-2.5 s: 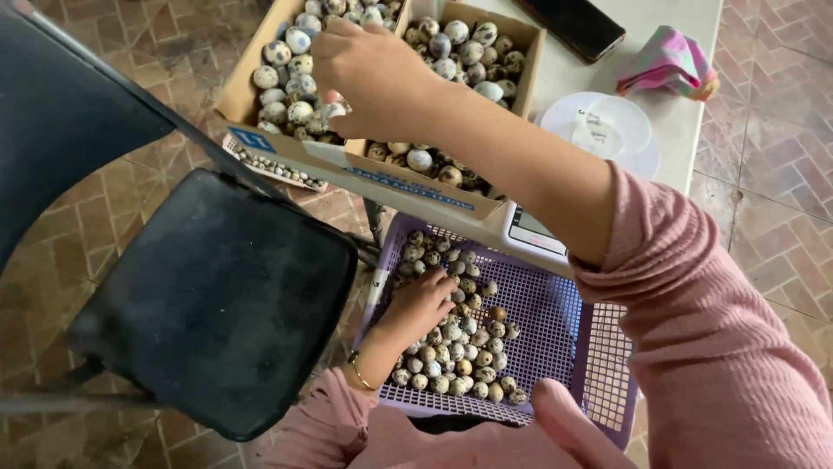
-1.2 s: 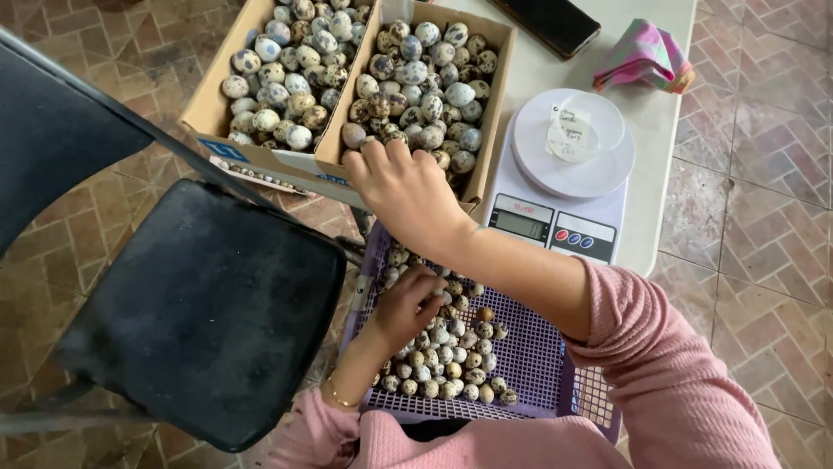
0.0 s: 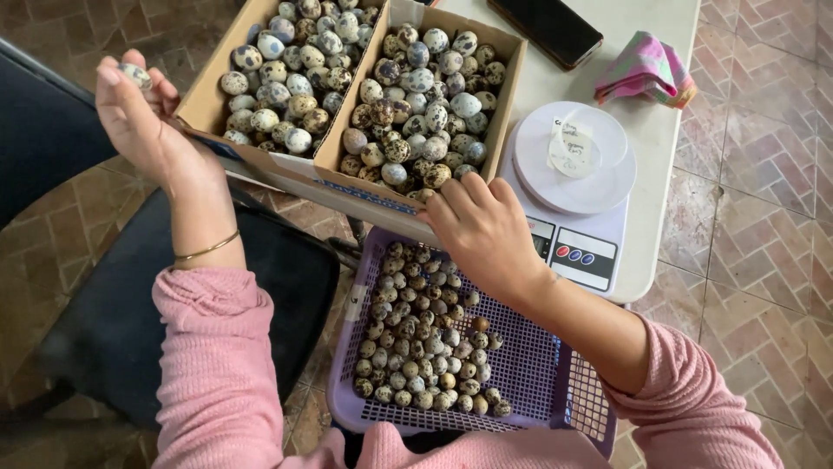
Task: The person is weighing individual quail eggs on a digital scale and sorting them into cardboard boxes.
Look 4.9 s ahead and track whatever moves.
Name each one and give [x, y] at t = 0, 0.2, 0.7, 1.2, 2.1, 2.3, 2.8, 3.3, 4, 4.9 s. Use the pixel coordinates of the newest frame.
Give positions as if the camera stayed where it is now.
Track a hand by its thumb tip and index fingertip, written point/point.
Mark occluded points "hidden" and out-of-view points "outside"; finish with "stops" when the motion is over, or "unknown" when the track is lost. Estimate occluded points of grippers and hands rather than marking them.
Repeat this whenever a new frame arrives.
divided cardboard box of quail eggs: [354, 89] [354, 93] [356, 92] [344, 102] stops
gray speckled quail egg: [134, 76] [139, 78] [143, 80] [412, 291] [498, 336] [495, 342] [503, 381] [598, 138] [574, 154] [571, 157]
left hand: [103, 80]/[116, 61] [115, 78]/[118, 65] [113, 86]/[129, 69] [417, 302]/[419, 274] [458, 327]/[465, 315] [459, 326]/[465, 319] [444, 320]/[452, 321] [459, 327]/[468, 320] [463, 331]/[468, 321] [477, 323]/[490, 308]
right hand: [423, 209]/[435, 194] [423, 214]/[436, 202] [422, 209]/[438, 198] [450, 325]/[455, 280] [496, 346]/[494, 325] [495, 350]/[488, 330] [504, 392]/[490, 371] [596, 149]/[606, 134] [582, 157]/[594, 132] [516, 346]/[512, 343]

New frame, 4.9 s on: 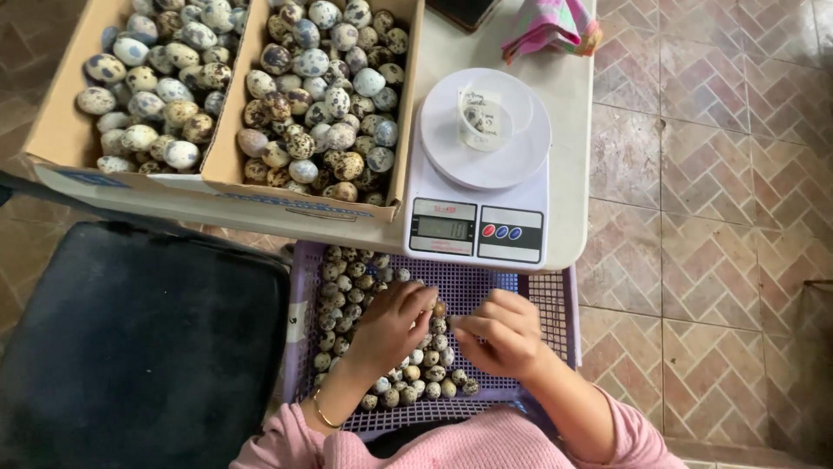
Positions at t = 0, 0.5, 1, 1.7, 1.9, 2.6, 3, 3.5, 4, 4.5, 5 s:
tan quail egg with dark blotches: hidden hidden hidden [432, 305] [427, 303] [416, 297] [416, 294] [418, 292] [412, 290] stops
left hand: [427, 305]/[437, 288] [433, 317]/[447, 295] [437, 315]/[440, 294] [429, 311]/[438, 299] [422, 311]/[420, 295] [422, 316]/[425, 303] [418, 314]/[420, 300] [425, 314]/[423, 301] [418, 310]/[418, 297] stops
right hand: [458, 326]/[455, 324] [454, 313]/[451, 313] [440, 307]/[443, 309] [443, 313]/[443, 317] [439, 312]/[445, 316] [464, 318]/[464, 316] [544, 174]/[542, 168] [532, 131]/[539, 123] [489, 123]/[493, 101] [478, 122]/[481, 105] [481, 120]/[489, 102]

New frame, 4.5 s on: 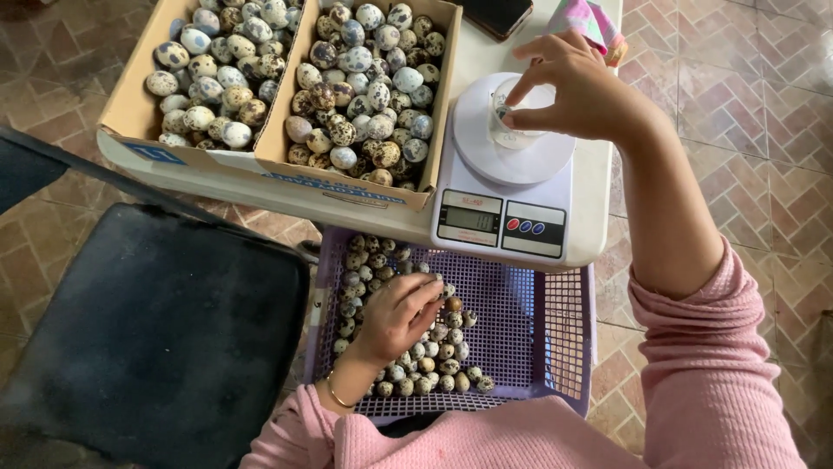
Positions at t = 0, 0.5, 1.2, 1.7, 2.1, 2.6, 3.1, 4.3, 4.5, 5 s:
gray speckled quail egg: [505, 116] [513, 108] [405, 114] hidden hidden hidden hidden hidden hidden hidden
tan quail egg with dark blotches: [436, 279] [437, 279] [442, 293] [436, 297] [439, 304] [455, 299] [522, 107] [511, 115] [513, 115] [510, 107]
left hand: [440, 296]/[439, 283] [441, 297]/[439, 283] [447, 304]/[437, 283] [448, 306]/[434, 278] [449, 308]/[435, 287] [465, 321]/[445, 285] [438, 312]/[441, 292] [433, 310]/[432, 299] stops
right hand: [510, 123]/[514, 107] [514, 120]/[523, 104] [407, 117]/[409, 99] [445, 289]/[448, 287] [443, 309]/[449, 286] [456, 303]/[456, 291] [524, 115]/[522, 90] [517, 124]/[520, 103] [518, 123]/[520, 101] [548, 109]/[553, 91]

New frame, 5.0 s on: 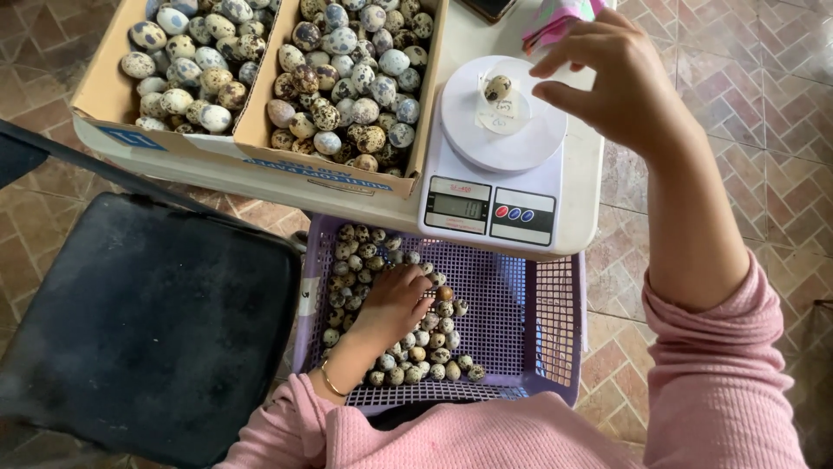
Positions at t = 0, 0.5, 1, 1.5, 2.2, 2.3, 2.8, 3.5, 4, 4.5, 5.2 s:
left hand: [427, 298]/[424, 287] [423, 293]/[424, 285] [426, 294]/[429, 284] [426, 304]/[451, 283] [431, 308]/[443, 288] [432, 305]/[438, 286] [436, 311]/[430, 295] [434, 309]/[435, 295] [441, 307]/[442, 295] [442, 303]/[439, 291] [449, 298]/[445, 282]
right hand: [538, 93]/[543, 74] [571, 146]/[577, 141] [528, 258]/[525, 263] [449, 307]/[451, 310] [445, 307]/[448, 306] [445, 306]/[447, 305] [447, 305]/[447, 306] [444, 306]/[447, 309] [441, 307]/[444, 310] [436, 309]/[441, 313] [539, 224]/[537, 225]

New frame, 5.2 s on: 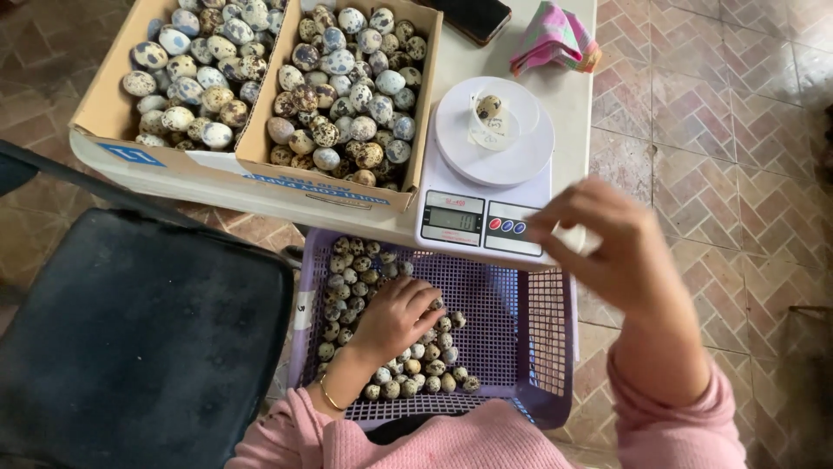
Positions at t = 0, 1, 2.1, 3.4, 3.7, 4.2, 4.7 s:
tan quail egg with dark blotches: [488, 107] [487, 109] [422, 54] hidden hidden hidden hidden
cream quail egg with dark spots: hidden hidden hidden hidden [452, 324] [521, 94] [495, 115]
left hand: [445, 305]/[441, 290] [440, 308]/[435, 294] [437, 309]/[436, 298] [444, 322]/[433, 272] [430, 298]/[426, 277] [397, 295]/[396, 285] [389, 292]/[392, 261]
right hand: [535, 231]/[532, 232] [482, 112]/[506, 103] [429, 60]/[435, 46] [439, 323]/[438, 311] [454, 330]/[457, 314] [517, 111]/[528, 79] [492, 125]/[501, 106]

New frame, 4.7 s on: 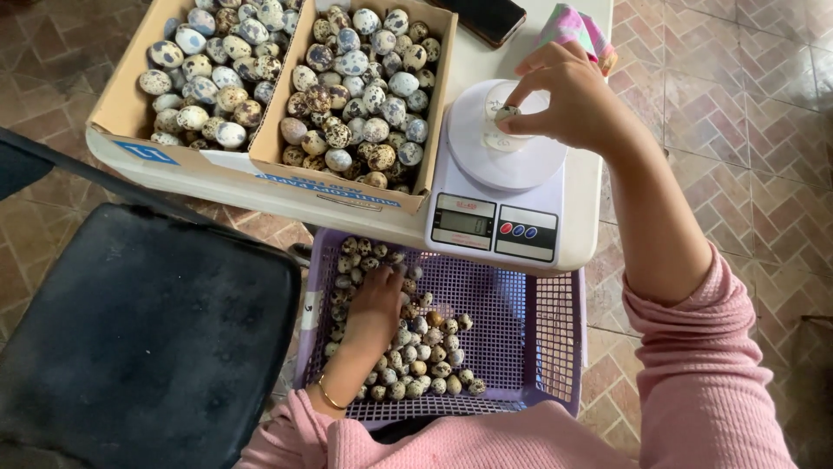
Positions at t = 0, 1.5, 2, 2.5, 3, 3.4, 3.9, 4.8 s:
left hand: [397, 294]/[400, 263] [392, 297]/[406, 278] [423, 291]/[416, 297] [423, 290]/[419, 279] [423, 291]/[417, 277] [412, 284]/[412, 274] [423, 290]/[417, 287] [420, 291]/[417, 278]
right hand: [503, 129]/[512, 110] [556, 137]/[561, 125] [555, 137]/[561, 125] [552, 135]/[559, 124] [546, 131]/[549, 122] [543, 127]/[546, 121] [533, 123]/[538, 116] [516, 109]/[523, 106]

